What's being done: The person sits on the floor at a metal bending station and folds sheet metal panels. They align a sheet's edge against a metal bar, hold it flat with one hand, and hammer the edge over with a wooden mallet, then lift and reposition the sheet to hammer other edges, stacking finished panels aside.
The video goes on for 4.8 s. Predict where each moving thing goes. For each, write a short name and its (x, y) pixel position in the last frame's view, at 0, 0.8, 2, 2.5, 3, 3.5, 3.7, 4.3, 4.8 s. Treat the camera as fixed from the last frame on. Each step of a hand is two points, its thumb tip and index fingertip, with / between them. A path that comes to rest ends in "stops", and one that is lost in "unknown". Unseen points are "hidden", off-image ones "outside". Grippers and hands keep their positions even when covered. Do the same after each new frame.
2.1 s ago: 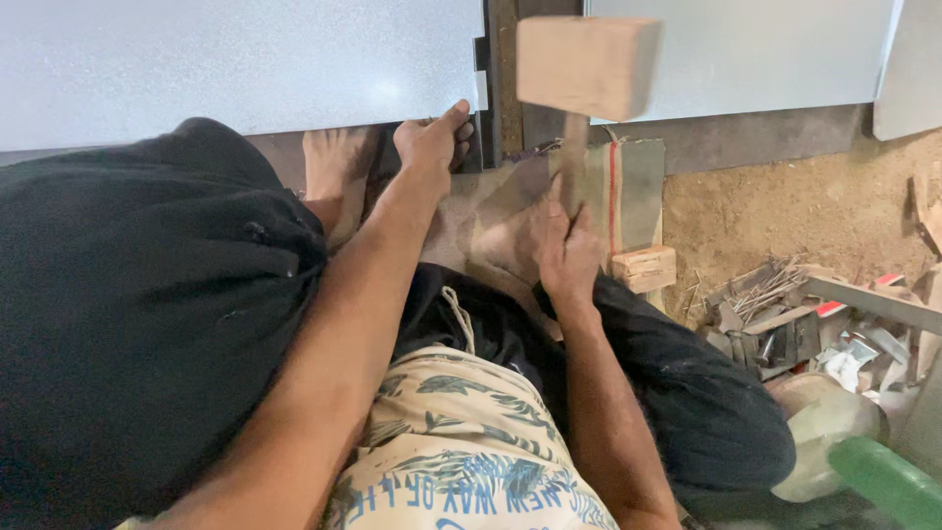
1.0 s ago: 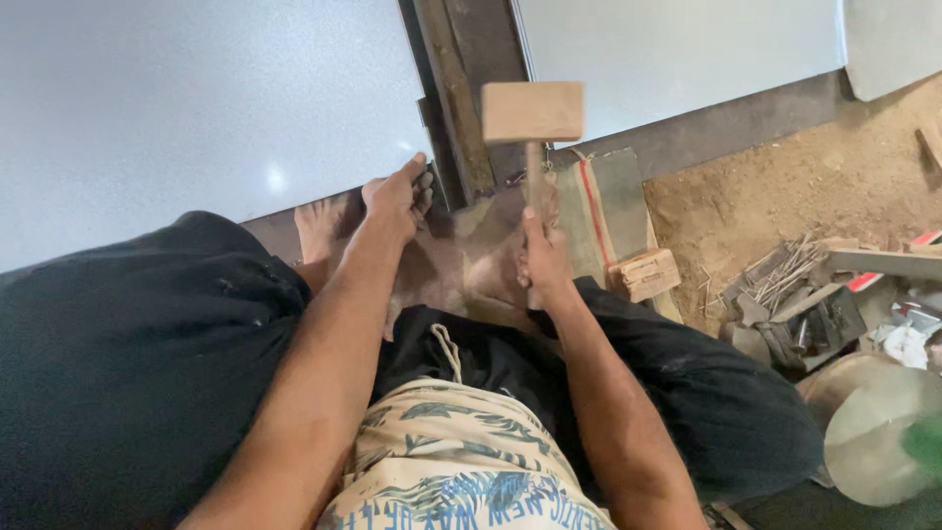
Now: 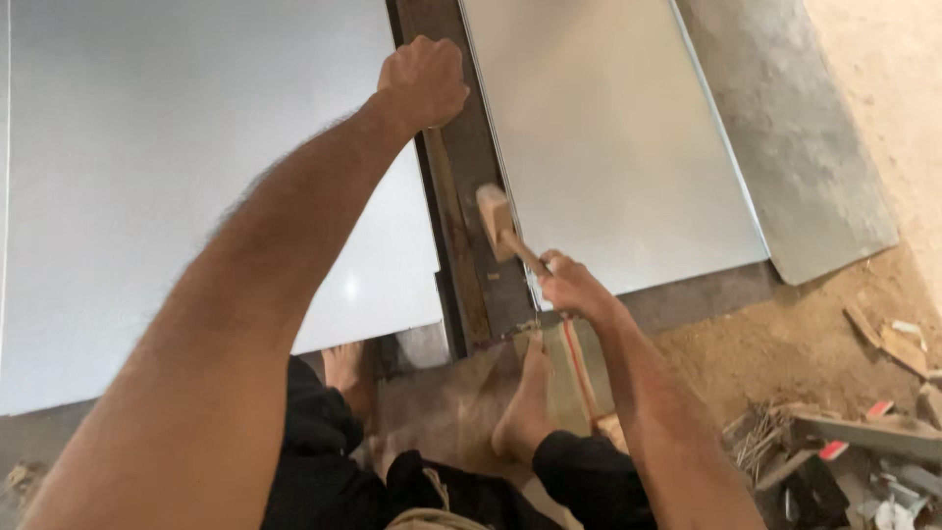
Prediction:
wooden mallet: (499, 227) (519, 264) outside outside outside outside outside outside outside
large galvanized metal sheet: (199, 162) (245, 149) (249, 97) (252, 89) (251, 90) (254, 90) (257, 91) (257, 95) (260, 86)
left hand: (458, 94)/(445, 96) (408, 60)/(389, 24) (419, 67)/(396, 29) (417, 69)/(396, 29) (414, 69)/(394, 30) (414, 68)/(393, 31) (414, 68)/(395, 30) (411, 70)/(395, 30) (407, 65)/(392, 30)
right hand: (541, 278)/(540, 264) (585, 295)/(583, 290) outside outside outside outside outside (442, 3)/(451, 25) outside/(453, 18)

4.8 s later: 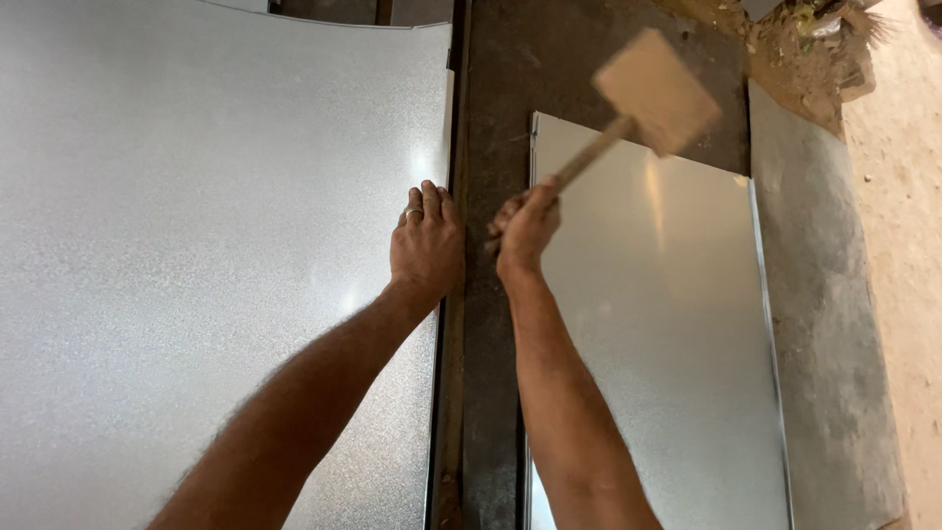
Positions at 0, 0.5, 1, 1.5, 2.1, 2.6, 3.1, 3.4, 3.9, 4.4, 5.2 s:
wooden mallet: (648, 102) (566, 83) (488, 141) (472, 243) (487, 374) outside outside (512, 491) (640, 379) (578, 237) (617, 115)
large galvanized metal sheet: (218, 258) (206, 244) (128, 278) (140, 288) (174, 311) (233, 379) (248, 392) (231, 341) (179, 316) (165, 299) (153, 280)
left hand: (445, 233)/(438, 186) (455, 245)/(434, 185) (399, 383)/(409, 271) (400, 373)/(411, 266) (396, 371)/(407, 265) (391, 373)/(396, 300) (388, 374)/(387, 318) (391, 374)/(403, 277) (394, 374)/(406, 270) (401, 379)/(412, 274) (400, 380)/(410, 275)
right hand: (547, 176)/(524, 202) (524, 204)/(517, 218) (498, 251)/(500, 267) (487, 354)/(489, 362) (481, 500)/(485, 511) outside outside outside (522, 442)/(497, 457) (529, 317)/(508, 340) (529, 163)/(507, 186)

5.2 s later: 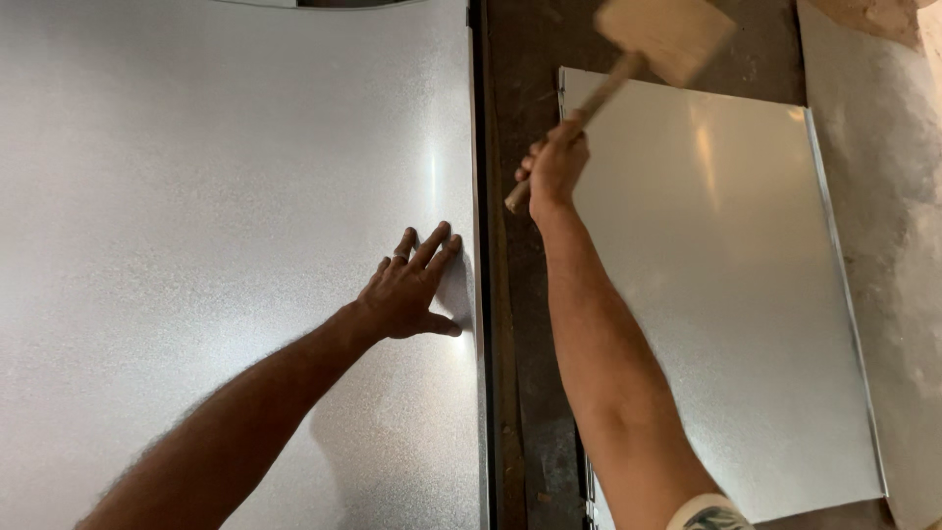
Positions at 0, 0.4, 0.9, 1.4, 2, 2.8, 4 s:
wooden mallet: (658, 40) (508, 192) (573, 407) (677, 529) (669, 470) (583, 326) (567, 188)
large galvanized metal sheet: (228, 258) (230, 267) (234, 375) (252, 383) (244, 372) (242, 339) (245, 290)
left hand: (457, 338)/(457, 237) (450, 328)/(453, 233) (444, 457)/(449, 348) (435, 441)/(449, 340) (435, 441)/(444, 338) (438, 448)/(442, 344) (429, 431)/(424, 337)
right hand: (566, 109)/(545, 137) (510, 268)/(512, 281) (558, 518)/(542, 528) outside (575, 529)/outside (549, 402)/(535, 431) (536, 254)/(525, 284)

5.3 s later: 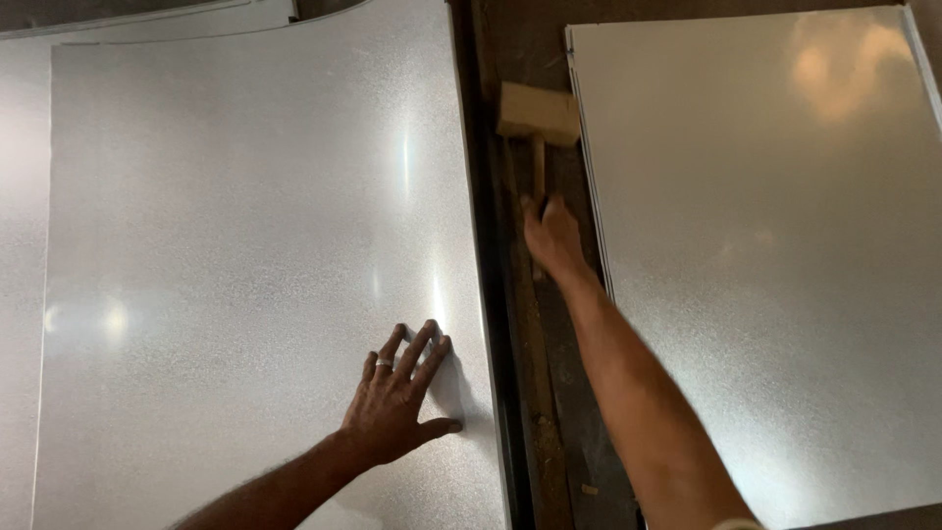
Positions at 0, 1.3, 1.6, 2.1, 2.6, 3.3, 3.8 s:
wooden mallet: (539, 124) hidden hidden (521, 184) stops
large galvanized metal sheet: (265, 294) outside outside hidden outside (237, 386) (223, 352)
left hand: (460, 435)/(445, 341) outside outside outside outside (162, 483)/(131, 477) (143, 463)/(126, 453)
right hand: (519, 192)/(552, 191) (609, 466)/(541, 449) outside/(527, 486) outside outside (600, 391)/(609, 375) outside/(530, 478)

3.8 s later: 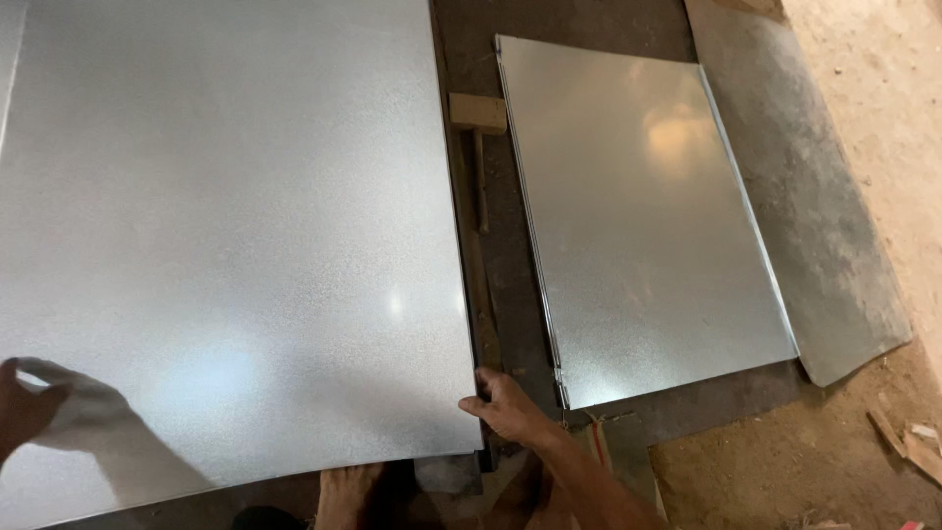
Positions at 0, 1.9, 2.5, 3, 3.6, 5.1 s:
wooden mallet: (478, 121) (598, 517) (551, 506) (533, 499) outside (537, 427)
large galvanized metal sheet: (228, 221) (238, 396) (353, 440) (351, 452) (294, 454) (267, 417)
right hand: (458, 399)/(474, 372) (576, 526)/outside (573, 522)/outside (572, 529)/outside outside/(588, 500) (545, 457)/(558, 452)

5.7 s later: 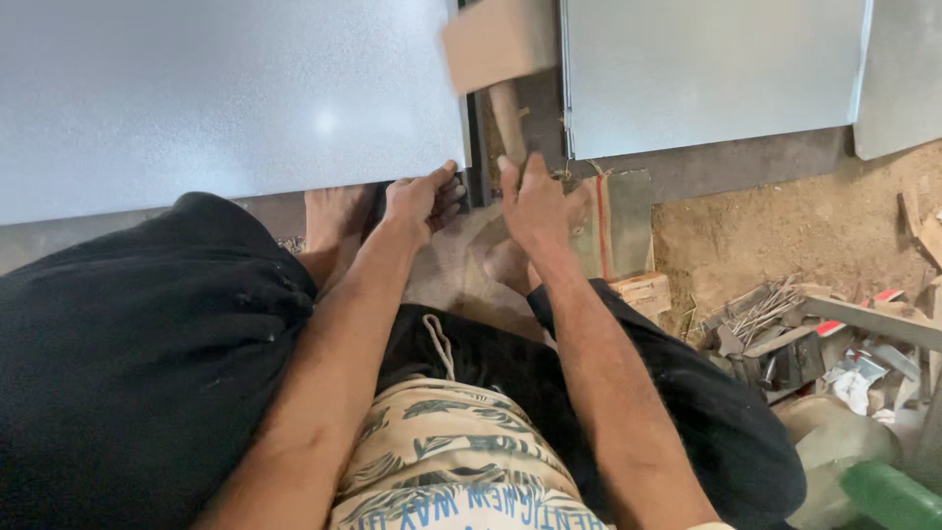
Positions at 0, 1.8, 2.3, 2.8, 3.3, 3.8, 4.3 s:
wooden mallet: (499, 53) (539, 154) (580, 190) (559, 167) (588, 15) (546, 4) outside
large galvanized metal sheet: (228, 88) (491, 169) (491, 169) (491, 169) (491, 169) outside outside
left hand: (451, 166)/(452, 175) (856, 497)/(806, 428) unknown
right hand: (523, 147)/(539, 152) (504, 199)/(499, 222) (535, 215)/(634, 208) (515, 203)/(604, 195) (550, 115)/(549, 129) (536, 100)/(537, 109) outside

